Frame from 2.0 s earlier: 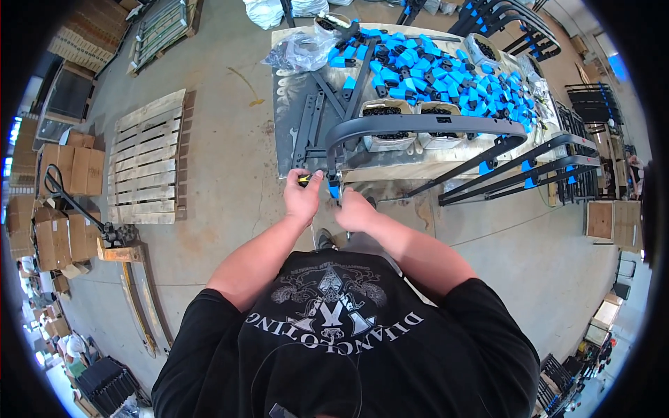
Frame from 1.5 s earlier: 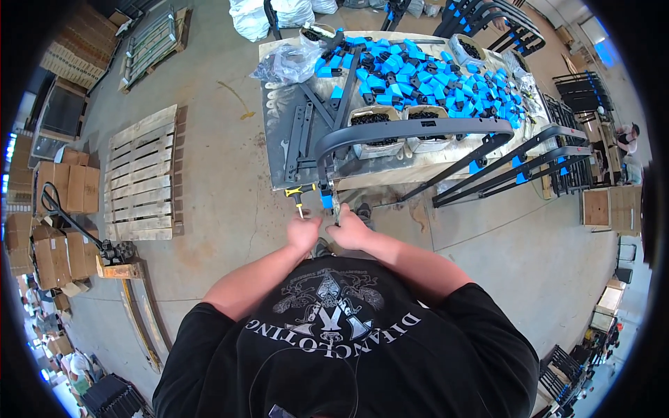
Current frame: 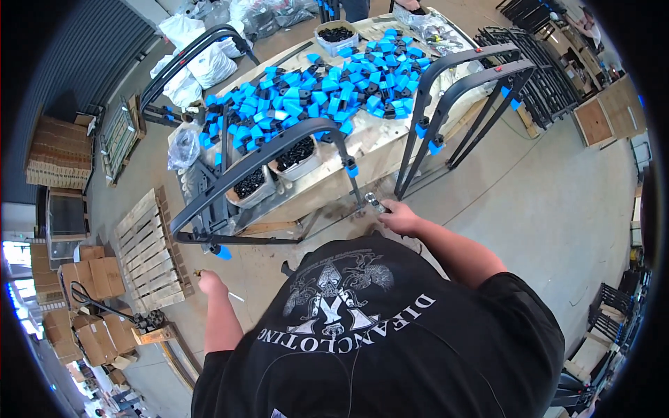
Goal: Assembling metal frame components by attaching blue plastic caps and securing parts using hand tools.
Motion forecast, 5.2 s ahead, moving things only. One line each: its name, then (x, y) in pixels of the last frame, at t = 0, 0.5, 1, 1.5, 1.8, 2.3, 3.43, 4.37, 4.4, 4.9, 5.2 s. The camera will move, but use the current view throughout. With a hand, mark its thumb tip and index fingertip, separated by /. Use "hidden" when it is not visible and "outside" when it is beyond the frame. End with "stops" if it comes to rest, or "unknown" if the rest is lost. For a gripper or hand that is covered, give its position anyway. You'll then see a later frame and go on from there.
yellow and black T-handle hex key: (205, 278) (344, 180) (353, 174) (380, 149) (372, 157) (371, 154) (375, 155) stops
metal ratchet wrench: (377, 205) (364, 208) (345, 181) (343, 196) (351, 195) (357, 189) (355, 191) (359, 187) stops
left hand: (217, 270)/(212, 271) (350, 197)/(344, 190) (346, 182)/(348, 184) (347, 181)/(334, 172) (354, 178)/(346, 171) (356, 175)/(354, 172) (355, 189)/(350, 190) (368, 186)/(369, 190) (367, 188)/(365, 191) (365, 181)/(366, 188) (363, 182)/(360, 190)
right hand: (377, 216)/(379, 215) (343, 180)/(334, 188) (358, 174)/(347, 178) (379, 144)/(375, 152) (373, 145)/(369, 154) (373, 146)/(366, 153) (367, 148)/(371, 154) (362, 155)/(371, 160) (361, 155)/(371, 159) (362, 154)/(375, 156) (362, 153)/(374, 154)

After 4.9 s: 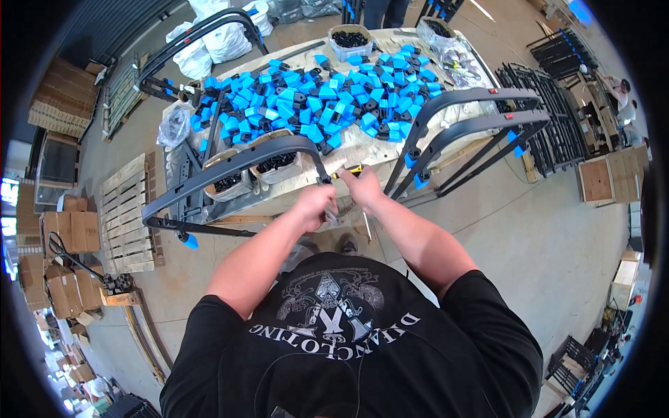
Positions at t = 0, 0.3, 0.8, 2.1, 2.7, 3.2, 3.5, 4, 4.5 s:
black U-shaped metal frame with blue caps: (236, 163) (236, 163) (236, 163) (236, 163) (236, 163) (237, 172) (236, 176) (230, 184) (241, 190)
yellow and black T-handle hex key: (353, 172) (353, 172) (348, 176) (298, 225) (231, 183) stops
metal ratchet wrench: (329, 208) (329, 209) (326, 205) (246, 233) (222, 190) stops
left hand: (334, 201)/(334, 208) (332, 202)/(328, 209) (336, 203)/(322, 201) (230, 245)/(227, 236) (210, 260)/(210, 254) (199, 229)/(195, 230) (197, 238)/(197, 242) (192, 236)/(192, 239) (199, 238)/(191, 234)
right hand: (337, 173)/(351, 175) (337, 172)/(351, 173) (340, 198)/(350, 193) (266, 218)/(268, 213) (261, 220)/(269, 209) (328, 183)/(348, 177) (327, 194)/(344, 194) (321, 188)/(330, 192) (326, 196)/(337, 194)

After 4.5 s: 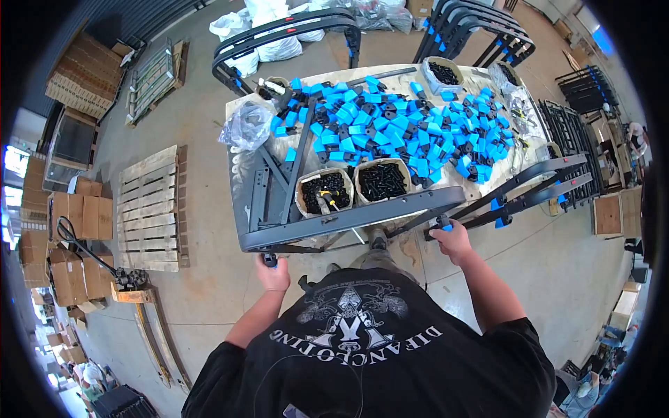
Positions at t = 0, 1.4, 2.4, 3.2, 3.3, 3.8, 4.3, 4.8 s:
black U-shaped metal frame with blue caps: (360, 216) (358, 201) (336, 219) stops
clear plastic bag of small parts: (248, 125) (248, 125) (241, 129) hidden hidden hidden hidden (244, 142)
left hand: (280, 257)/(267, 251) (286, 252)/(277, 239) (246, 131)/(247, 125) (333, 131)/(332, 124) (322, 131)/(321, 124) (287, 132)/(286, 126) (260, 133)/(257, 129) (238, 139)/(229, 129)
right hand: (433, 230)/(438, 228) (450, 209)/(462, 193) (300, 160)/(301, 150) (288, 158)/(295, 160) (286, 158)/(293, 159) (292, 149)/(290, 137) (299, 148)/(301, 138) (290, 159)/(289, 155)

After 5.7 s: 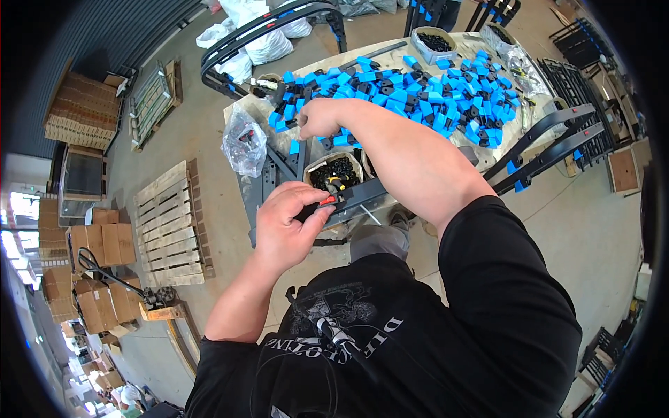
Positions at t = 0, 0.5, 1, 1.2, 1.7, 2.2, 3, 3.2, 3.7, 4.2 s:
black U-shaped metal frame with blue caps: (340, 201) (340, 201) (340, 201) (340, 201) (340, 201) (367, 232) (567, 190) (576, 170) (572, 140) (570, 143)
small red plastic button: (327, 201) (329, 197) (330, 199) (333, 199) (342, 210) (350, 222) (515, 164) (546, 150) (547, 124) (551, 133)
left hand: (329, 210)/(325, 197) (334, 203)/(330, 192) (332, 202)/(321, 192) (334, 201)/(321, 186) (351, 226)/(329, 208) (322, 262)/(311, 248) (542, 223)/(537, 224) (563, 207)/(559, 206) (563, 171)/(559, 173) (553, 179)/(545, 169)
right hand: (305, 140)/(310, 133) (302, 141)/(304, 131) (300, 143)/(302, 133) (301, 142)/(305, 135) (298, 144)/(310, 139) (366, 186)/(366, 173) (615, 185)/(607, 184) (619, 197)/(613, 192) (510, 336)/(506, 340) (534, 299)/(531, 301)

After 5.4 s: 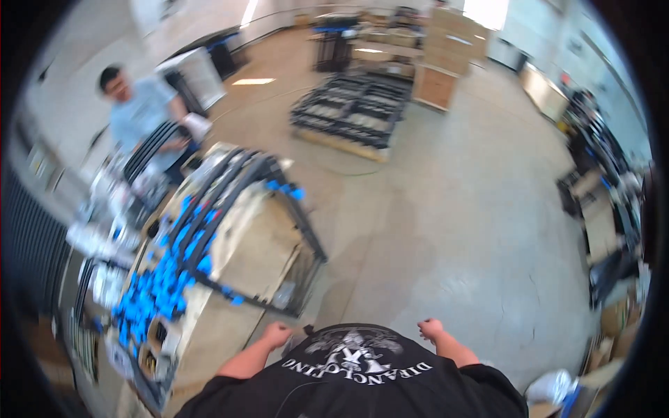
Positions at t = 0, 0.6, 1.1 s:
left hand: (291, 331)/(288, 331) (315, 292)/(316, 287) (422, 165)/(420, 166)
right hand: (420, 327)/(422, 328) (445, 343)/(444, 346) (473, 258)/(473, 264)

